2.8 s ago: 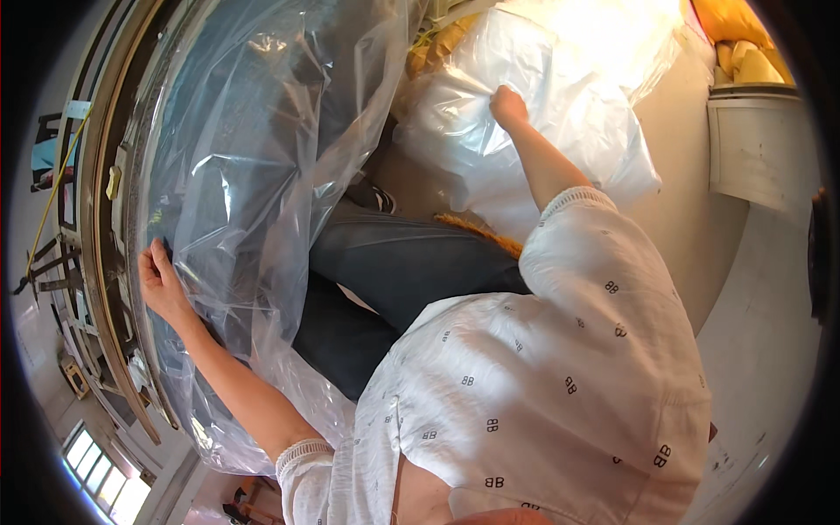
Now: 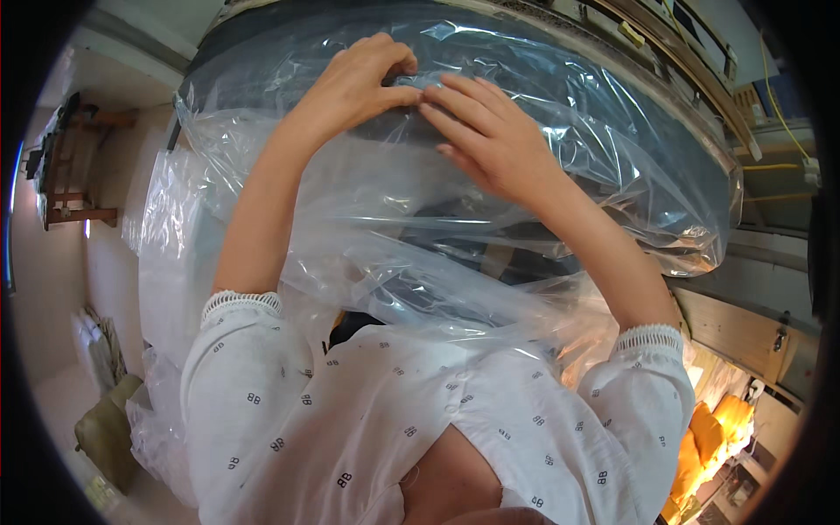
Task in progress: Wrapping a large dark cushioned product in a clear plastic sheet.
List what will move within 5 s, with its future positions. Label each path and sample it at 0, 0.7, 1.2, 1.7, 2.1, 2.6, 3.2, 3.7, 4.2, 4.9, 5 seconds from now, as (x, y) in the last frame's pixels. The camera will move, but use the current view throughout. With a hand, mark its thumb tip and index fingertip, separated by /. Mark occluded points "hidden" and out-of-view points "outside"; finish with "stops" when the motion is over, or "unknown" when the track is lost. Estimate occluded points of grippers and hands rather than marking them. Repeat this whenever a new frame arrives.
large clear plastic sheet: (446, 210) (464, 201) (376, 176) (371, 175) (387, 184) (519, 198) (532, 184) (515, 199) (515, 215) (487, 145) (484, 141)
left hand: (412, 83)/(408, 70) (454, 40)/(451, 33) (215, 94)/(210, 95) (229, 77)/(223, 77) (220, 48)/(224, 48) (211, 41)/(207, 41) (140, 83)/(136, 85) (89, 150)/(90, 147) (93, 237)/(93, 228) outside outside
right hand: (444, 153)/(425, 105) (497, 100)/(510, 42) (595, 125)/(601, 138) (571, 114)/(582, 124) (574, 252)/(569, 256) (666, 327)/(665, 330) (688, 203)/(699, 181) (657, 214)/(670, 182) (658, 139)/(662, 129) (732, 176)/(733, 178) (728, 169)/(728, 169)

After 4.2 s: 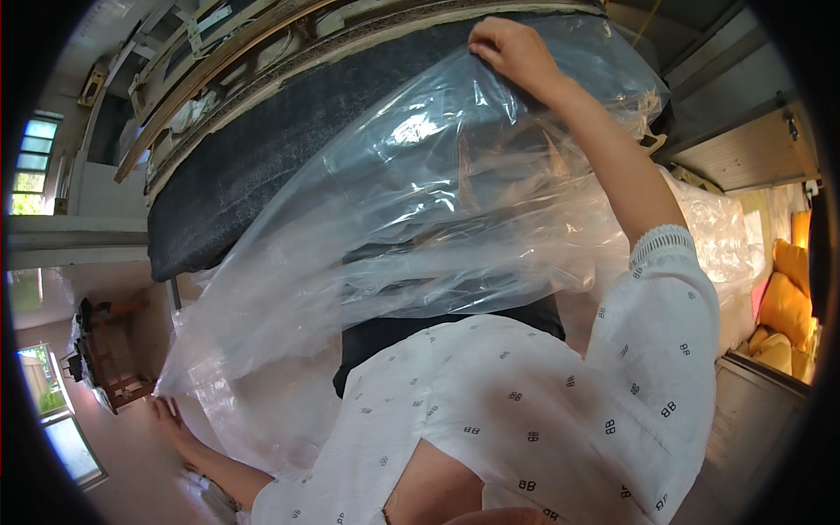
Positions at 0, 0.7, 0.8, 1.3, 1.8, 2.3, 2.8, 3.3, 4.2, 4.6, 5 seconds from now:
large clear plastic sheet: (413, 217) (361, 179) (358, 177) (350, 165) (343, 170) (406, 173) (429, 169) (406, 195) (397, 233) (366, 188) (368, 174)
left hand: (153, 401)/(151, 396) (167, 170)/(168, 172) (168, 169)/(169, 169) (173, 159)/(168, 167) (155, 179)/(157, 187) (124, 262)/(118, 269) (277, 138)/(275, 144) (191, 260)/(193, 263) (225, 370)/(217, 365) (160, 201)/(161, 198) (178, 148)/(180, 148)
right hand: (476, 49)/(477, 36) (607, 7)/(611, 7) (598, 5)/(601, 5) outside/(615, 1) outside/(618, 4) (578, 81)/(579, 56) (578, 48)/(583, 25) (538, 84)/(526, 48) (459, 43)/(460, 46) outside outside

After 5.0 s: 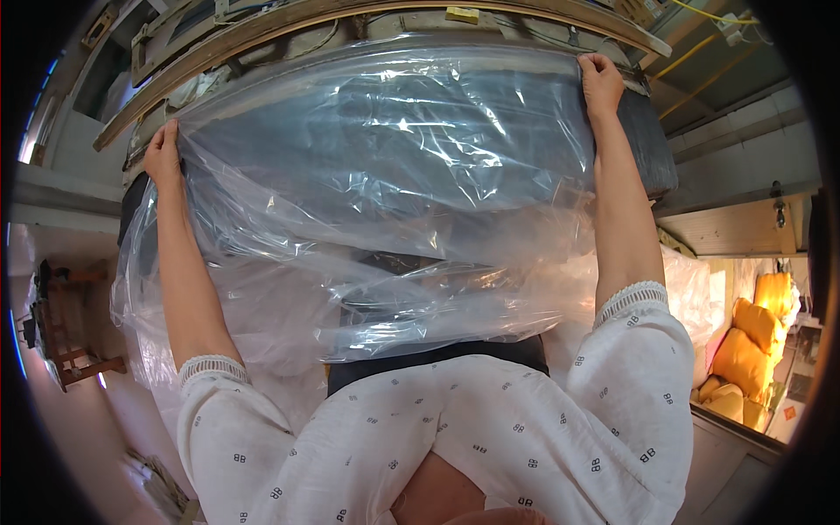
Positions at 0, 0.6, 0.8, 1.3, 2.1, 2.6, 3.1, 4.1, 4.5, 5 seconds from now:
large clear plastic sheet: (387, 203) (392, 206) (390, 203) (409, 206) (373, 202) (306, 284) (344, 314) (411, 391) (329, 425) (283, 446)
left hand: (171, 121)/(173, 122) (167, 129)/(164, 137) (163, 127)/(161, 133) (156, 169)/(159, 168) (202, 289)/(161, 289) (191, 368)/(176, 352) (392, 404)/(429, 399) (335, 372)/(312, 370) (242, 390)/(219, 400) (218, 407)/(193, 405)
right hand: (582, 58)/(584, 59) (603, 56)/(613, 65) (613, 56)/(615, 66) (577, 117)/(602, 102) (577, 136)/(572, 108) (338, 349)/(331, 332) (766, 110)/(724, 61) (389, 385)/(363, 376) (334, 402)/(275, 400) (281, 412)/(220, 428)

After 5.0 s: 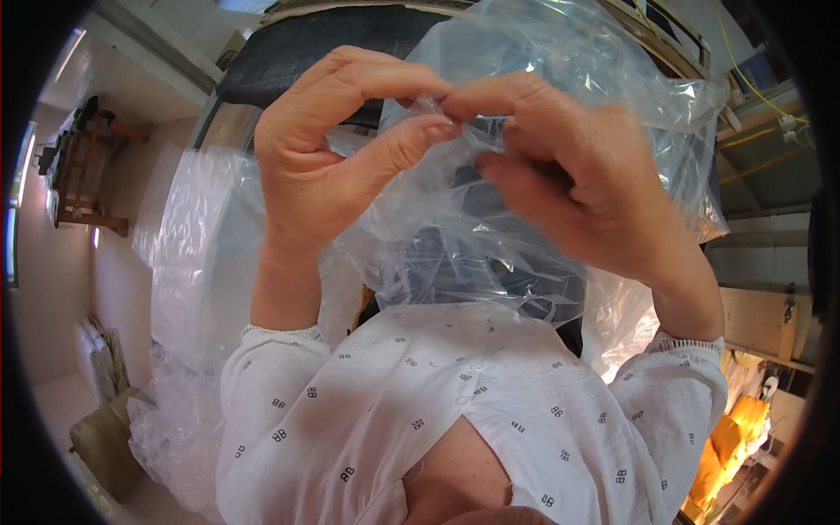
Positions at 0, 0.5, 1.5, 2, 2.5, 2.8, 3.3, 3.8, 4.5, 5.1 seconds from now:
large clear plastic sheet: (505, 184) (460, 184) (513, 155) (545, 219) (547, 273) (593, 295) (581, 213) (507, 188) (466, 179) (458, 163)
left hand: (438, 126)/(436, 95) (373, 105)/(369, 97) (166, 86)/(163, 79) (225, 44)/(217, 45) (614, 201)/(613, 202) (525, 127)/(527, 123) (208, 97)/(199, 101) (221, 51)/(222, 50) (243, 28)/(241, 35) (253, 29)/(251, 33)
right hand: (510, 157)/(474, 118) (452, 124)/(454, 48) (606, 192)/(608, 185) (615, 394)/(612, 394) (706, 479)/(708, 481) (780, 394)/(773, 406) (716, 197)/(717, 188) (715, 173)/(707, 176) (386, 240)/(376, 231) (482, 227)/(473, 199)

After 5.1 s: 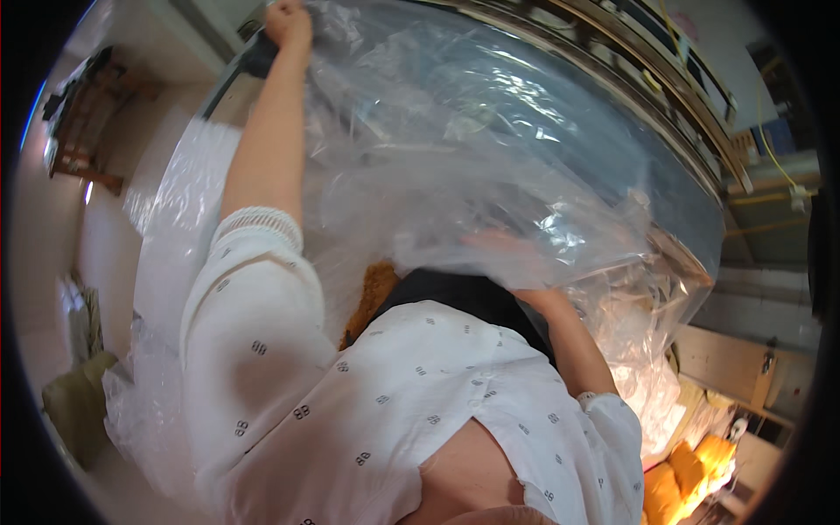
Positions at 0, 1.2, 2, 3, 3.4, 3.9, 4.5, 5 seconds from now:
large clear plastic sheet: (486, 184) (600, 260) (554, 230) (533, 229) (544, 237) (537, 195) (511, 177) (514, 175)
left hand: (293, 2)/(290, 6) outside (247, 30)/(240, 30) (220, 34)/(215, 36) (152, 90)/(157, 85) outside outside outside
right hand: (501, 253)/(496, 224) (731, 321)/(748, 309) (710, 217)/(699, 244) (682, 203)/(680, 204) (673, 184)/(675, 184) (769, 191)/(767, 191) (718, 194)/(719, 197) (719, 198)/(726, 210)

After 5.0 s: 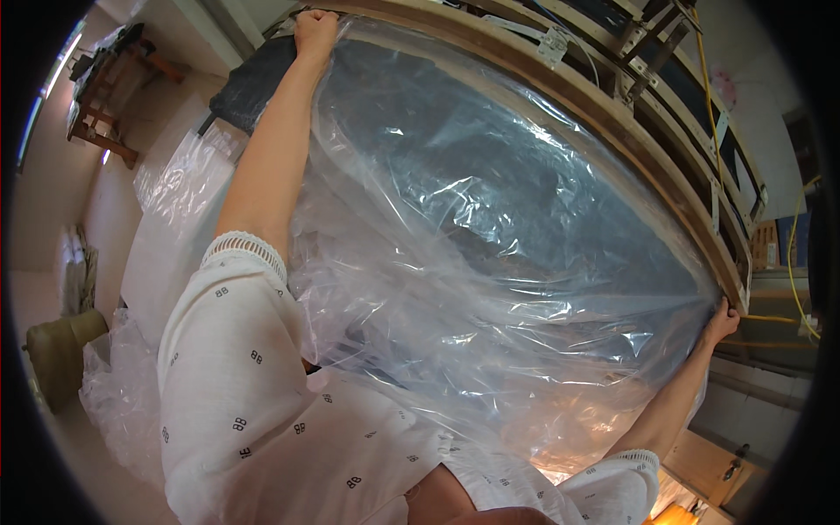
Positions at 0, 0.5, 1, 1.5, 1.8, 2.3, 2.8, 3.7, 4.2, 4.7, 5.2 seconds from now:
large clear plastic sheet: (486, 256) (480, 252) (488, 252) (464, 262) (447, 272) (438, 286) (459, 413) (538, 375) (533, 320) (532, 318) (531, 305)
left hand: (337, 17)/(333, 21) (299, 22)/(299, 19) (336, 20)/(328, 28) (271, 86)/(280, 100) (247, 133)/(253, 147) (241, 162)/(231, 160) (384, 326)/(385, 353) (561, 226)/(558, 228) (577, 155)/(567, 145) (575, 150)/(565, 143) (588, 129)/(577, 122)
right hand: (724, 297)/(729, 311) (737, 301)/(732, 299) (737, 308)/(724, 304) (709, 343)/(711, 349) (710, 347)/(715, 353) (714, 343)/(723, 342) (443, 395)/(437, 369) (651, 281)/(654, 279) (642, 201)/(644, 203) (644, 191)/(641, 192) (650, 181)/(649, 185)

